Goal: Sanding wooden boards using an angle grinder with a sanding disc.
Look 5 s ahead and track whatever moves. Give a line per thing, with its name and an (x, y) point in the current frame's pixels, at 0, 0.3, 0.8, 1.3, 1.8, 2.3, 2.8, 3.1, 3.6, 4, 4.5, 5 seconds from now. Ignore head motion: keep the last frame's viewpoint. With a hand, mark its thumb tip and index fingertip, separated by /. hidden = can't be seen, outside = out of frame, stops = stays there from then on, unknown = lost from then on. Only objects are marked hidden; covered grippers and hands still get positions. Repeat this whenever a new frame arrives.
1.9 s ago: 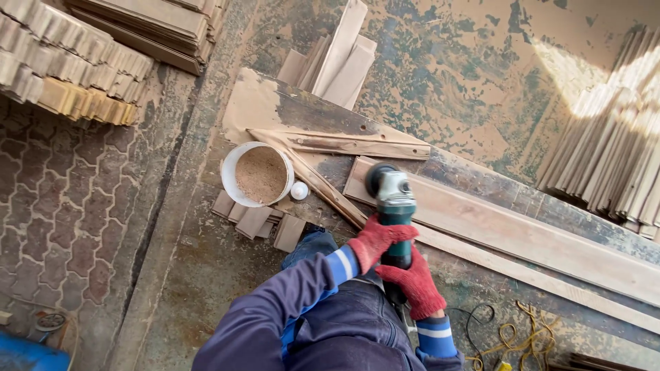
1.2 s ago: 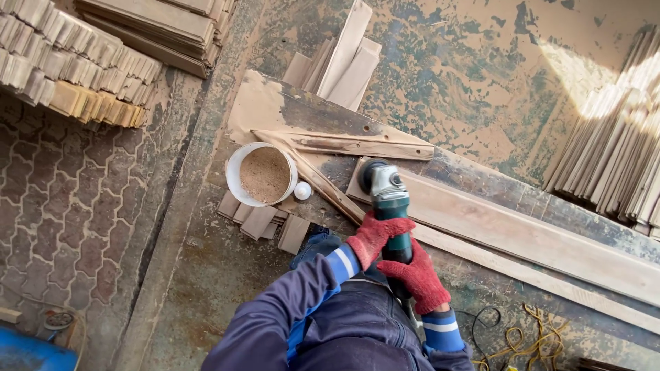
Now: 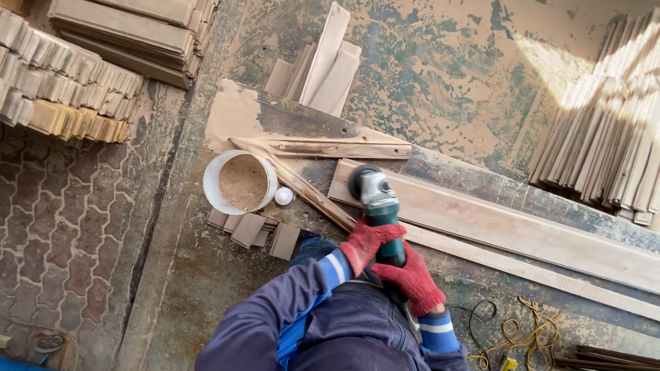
teal and silver angle grinder: (384, 218) (447, 242) (388, 214) (374, 203) (377, 214) (395, 217) (363, 201) (439, 234) (411, 226) (394, 218) (420, 237) (386, 235)
left hand: (402, 231)/(394, 225) (462, 257)/(458, 246) (403, 227)/(400, 219) (387, 216)/(383, 205) (391, 228)/(388, 216) (408, 229)/(406, 218) (380, 213)/(377, 206) (450, 249)/(448, 237) (426, 240)/(423, 228) (413, 231)/(408, 224) (434, 254)/(431, 240) (402, 254)/(400, 242)
right hand: (374, 270)/(384, 252) (422, 279)/(422, 273) (376, 263)/(385, 245) (364, 253)/(370, 241) (369, 266)/(375, 252) (382, 263)/(387, 256) (359, 253)/(367, 238) (415, 273)/(418, 266) (395, 270)/(402, 258) (388, 267)/(393, 251) (404, 283)/(408, 272) (376, 286)/(383, 268)

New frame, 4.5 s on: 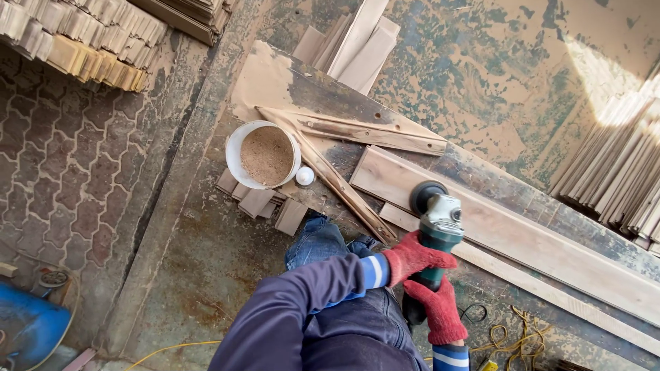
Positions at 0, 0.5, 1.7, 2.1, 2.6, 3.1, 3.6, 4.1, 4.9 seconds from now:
teal and silver angle grinder: (435, 242) (401, 235) (503, 269) (497, 258) (423, 230) (469, 259) (498, 279) (460, 248) (485, 243)
left hand: (450, 263)/(446, 247) (416, 257)/(414, 244) (522, 292)/(513, 279) (518, 280)/(507, 265) (447, 240)/(428, 228) (489, 281)/(479, 265) (518, 303)/(508, 286) (479, 268)/(469, 253) (508, 263)/(498, 249)
right hand: (411, 286)/(416, 275) (383, 285)/(392, 267) (468, 302)/(469, 292) (470, 298)/(472, 285) (415, 282)/(424, 260) (445, 299)/(448, 287) (467, 312)/(465, 303) (440, 289)/(442, 277) (462, 282)/(463, 273)

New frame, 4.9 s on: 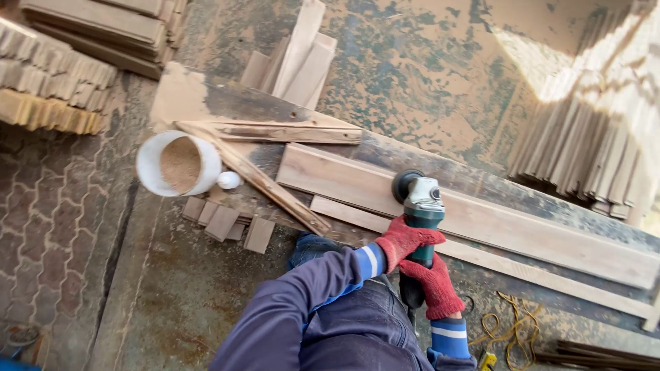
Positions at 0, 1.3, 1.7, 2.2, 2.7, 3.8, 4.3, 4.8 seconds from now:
teal and silver angle grinder: (421, 224) (479, 245) (471, 241) (525, 263) (452, 238) (415, 219) (337, 193) (479, 250)
left hand: (438, 239)/(432, 227) (502, 263)/(486, 242) (496, 259)/(485, 244) (547, 283)/(534, 266) (473, 250)/(456, 235) (434, 231)/(428, 224) (357, 195)/(348, 191) (495, 268)/(488, 257)
right hand: (406, 266)/(409, 258) (449, 279)/(458, 272) (452, 281)/(452, 271) (495, 292)/(489, 284) (439, 283)/(446, 267) (408, 262)/(409, 249) (328, 245)/(340, 227) (454, 287)/(453, 278)

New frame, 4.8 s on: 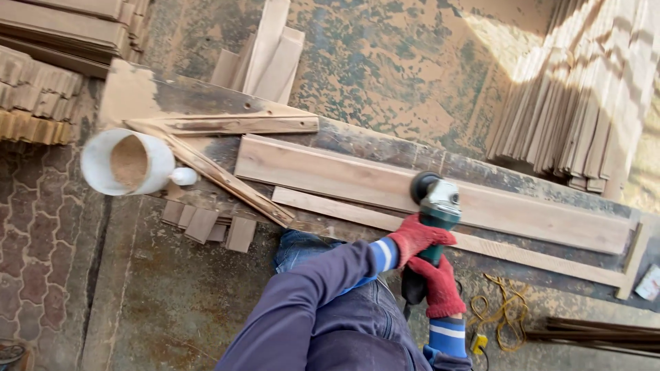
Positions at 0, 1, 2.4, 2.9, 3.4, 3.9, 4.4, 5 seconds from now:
teal and silver angle grinder: (435, 225) (340, 217) (471, 247) (372, 221) (264, 195) (336, 215) (268, 178) (400, 214)
left hand: (447, 239)/(443, 230) (355, 229)/(351, 219) (491, 264)/(480, 249) (379, 235)/(379, 221) (279, 209)/(281, 203) (347, 226)/(342, 209) (286, 181)/(281, 178) (413, 222)/(402, 210)
right hand: (414, 263)/(415, 255) (334, 263)/(339, 249) (450, 287)/(449, 274) (359, 266)/(362, 253) (248, 248)/(267, 227) (307, 261)/(322, 245) (243, 228)/(264, 211) (374, 257)/(385, 242)

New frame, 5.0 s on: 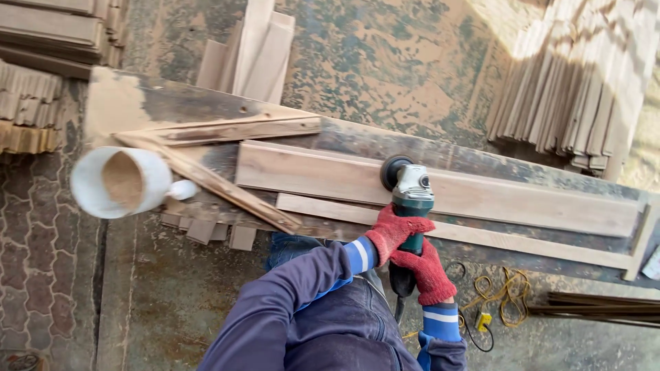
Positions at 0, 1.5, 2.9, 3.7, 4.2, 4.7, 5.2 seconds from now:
teal and silver angle grinder: (411, 212) (301, 187) (433, 216) (265, 190) (415, 216) (533, 238) (448, 210)
left hand: (426, 220)/(413, 207) (323, 192)/(315, 181) (448, 233)/(444, 218) (285, 188)/(275, 186) (431, 223)/(418, 211) (558, 256)/(544, 241) (466, 227)/(459, 211)
right hand: (388, 258)/(397, 242) (287, 242)/(301, 220) (418, 259)/(416, 247) (252, 246)/(267, 222) (400, 266)/(408, 245) (506, 273)/(502, 259) (435, 254)/(433, 240)

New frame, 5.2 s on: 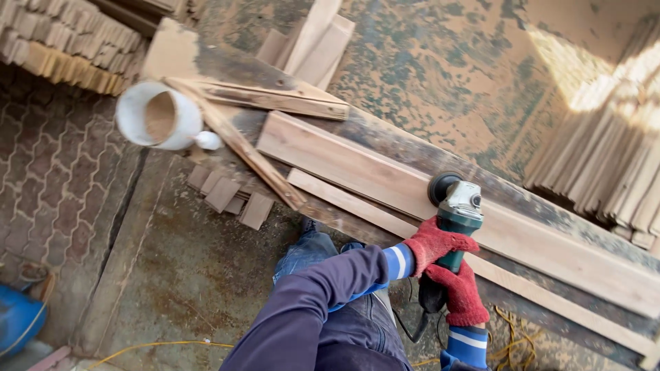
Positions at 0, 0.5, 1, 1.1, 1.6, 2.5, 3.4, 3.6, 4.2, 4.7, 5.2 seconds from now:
teal and silver angle grinder: (455, 228) (299, 176) (384, 220) (426, 239) (521, 288) (407, 234) (419, 239) (375, 221) (438, 253) (423, 233) (564, 286)
left hand: (469, 246)/(466, 230) (321, 180)/(315, 175) (404, 230)/(393, 218) (447, 254)/(436, 238) (545, 311)/(535, 295) (431, 246)/(415, 233) (437, 254)/(430, 242) (398, 236)/(383, 220) (459, 268)/(444, 249) (441, 240)/(423, 232) (596, 309)/(576, 287)
right hand: (433, 271)/(434, 258) (276, 227)/(294, 207) (361, 271)/(376, 250) (398, 285)/(412, 267) (491, 325)/(491, 308) (394, 285)/(402, 263) (406, 287)/(409, 268) (366, 278)/(375, 250) (408, 299)/(419, 279) (420, 287)/(425, 261) (536, 321)/(529, 308)

